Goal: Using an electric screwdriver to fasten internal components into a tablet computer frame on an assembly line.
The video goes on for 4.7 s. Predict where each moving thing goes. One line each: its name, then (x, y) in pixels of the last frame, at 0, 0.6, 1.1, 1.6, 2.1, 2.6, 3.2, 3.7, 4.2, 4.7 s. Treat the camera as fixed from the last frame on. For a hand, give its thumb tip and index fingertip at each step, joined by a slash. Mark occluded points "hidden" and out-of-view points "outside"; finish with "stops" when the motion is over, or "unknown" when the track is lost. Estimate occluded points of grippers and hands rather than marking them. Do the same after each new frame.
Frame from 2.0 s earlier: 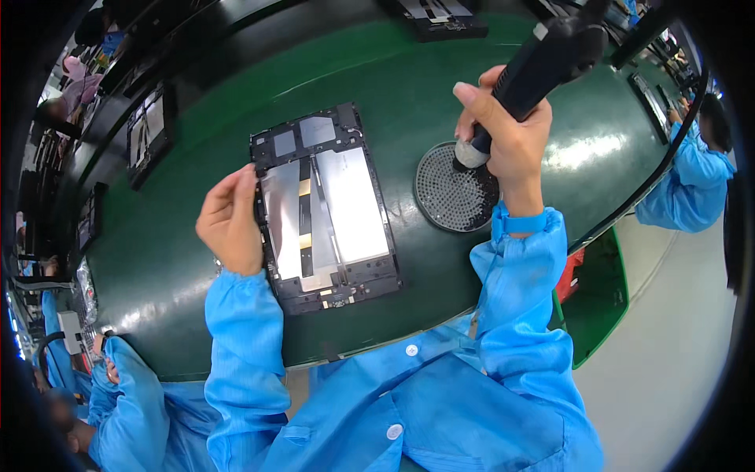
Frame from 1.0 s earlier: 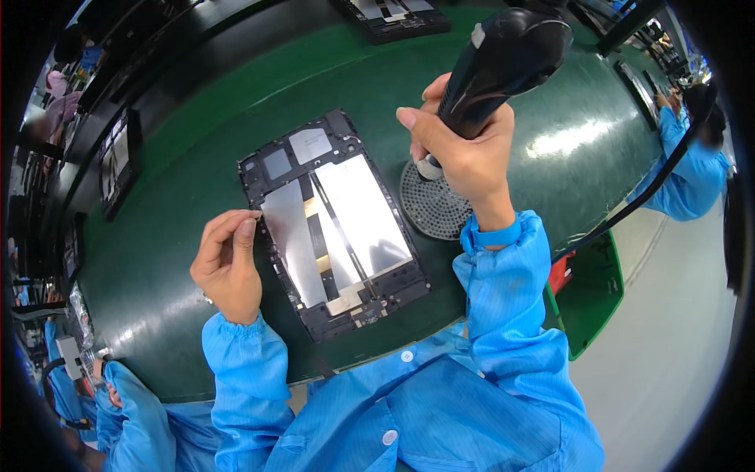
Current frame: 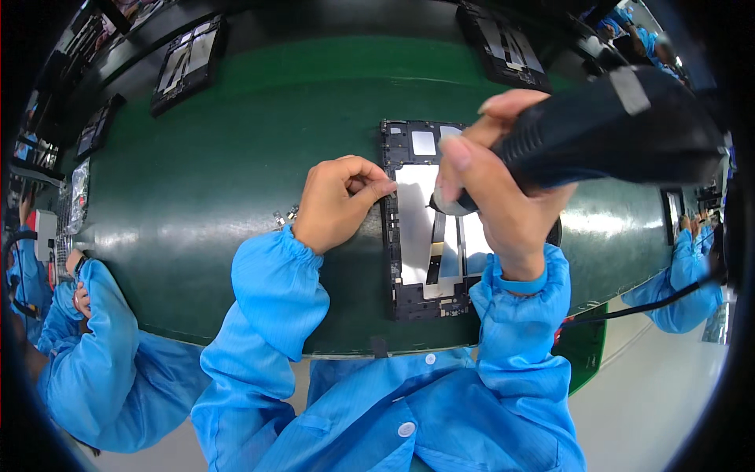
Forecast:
black electric screwdriver: (572, 139) (508, 97) (506, 101) (497, 96) (484, 95) (480, 86) (619, 175) (606, 168) (599, 136) (482, 72)
left hand: (390, 187)/(384, 182) (394, 185)/(386, 180) (394, 189)/(388, 190) (390, 188)/(385, 180) (386, 188)/(383, 181) (383, 185)/(376, 176) (376, 192)/(364, 185) (375, 190)/(364, 187) (380, 180)/(376, 182) (385, 182)/(382, 186)
right hand: (453, 147)/(488, 102) (406, 121)/(426, 98) (399, 122)/(419, 100) (391, 124)/(413, 92) (377, 131)/(398, 103) (389, 141)/(418, 100) (563, 159)/(577, 158) (543, 163)/(562, 155) (490, 135)/(523, 106) (376, 114)/(401, 82)

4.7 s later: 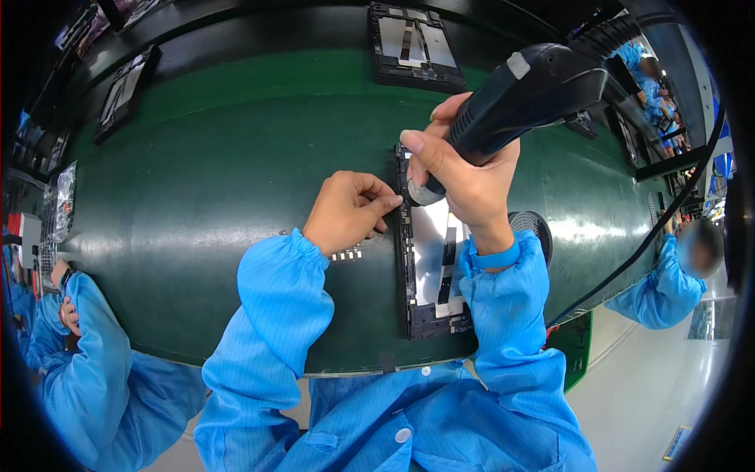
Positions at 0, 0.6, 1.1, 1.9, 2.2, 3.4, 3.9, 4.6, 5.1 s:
black electric screwdriver: (510, 109) (490, 120) (588, 189) (519, 229) (487, 225) (548, 188) (606, 205) (612, 203) (614, 199)
open black tablet frame with silver panels: (444, 238) (444, 238) (444, 238) (481, 136) (492, 71) (441, 58) stops
open black tablet frame with silver panels: (415, 47) (415, 47) (415, 47) (415, 47) (415, 47) (445, 107) (423, 229) (450, 247) (450, 247)
left hand: (395, 201)/(391, 204) (392, 202)/(390, 204) (395, 203)/(391, 198) (412, 188)/(429, 174) (451, 106)/(460, 86) (379, 139)/(408, 110) (392, 330)/(406, 295) (252, 222)/(249, 221) (351, 191)/(350, 174)
right hand: (408, 140)/(433, 110) (393, 154)/(414, 128) (511, 175)/(539, 156) (495, 286)/(500, 241) (479, 278)/(477, 241) (535, 218)/(541, 204) (557, 203)/(568, 189) (564, 203)/(576, 181) (575, 185)/(585, 180)

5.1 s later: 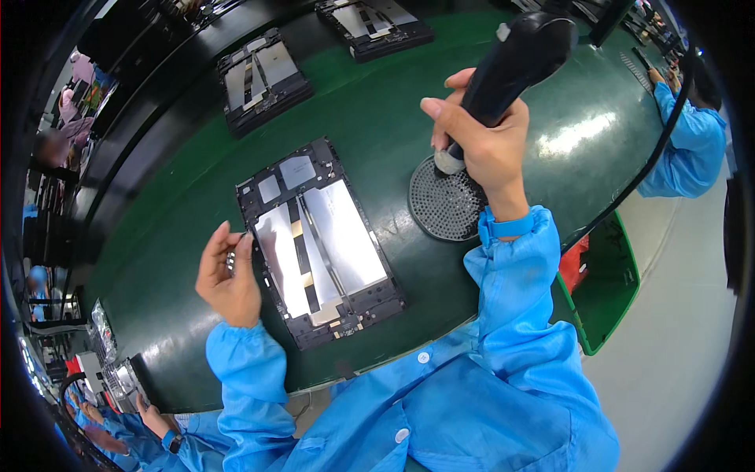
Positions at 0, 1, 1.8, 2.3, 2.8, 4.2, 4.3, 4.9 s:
black electric screwdriver: (505, 80) (523, 83) (444, 134) (277, 132) (280, 136) (498, 82) (494, 81) (516, 86)
left hand: (243, 242)/(235, 230) (332, 239)/(327, 231) (302, 231)/(301, 227) (307, 234)/(306, 237) (308, 232)/(307, 234) (299, 234)/(293, 236) (299, 235)/(292, 236) (296, 229)/(297, 226)
right hand: (428, 104)/(448, 86) (447, 103)/(463, 82) (341, 177)/(360, 116) (233, 217)/(232, 178) (237, 212)/(239, 177) (428, 103)/(445, 88) (424, 104)/(441, 89) (438, 97)/(458, 77)

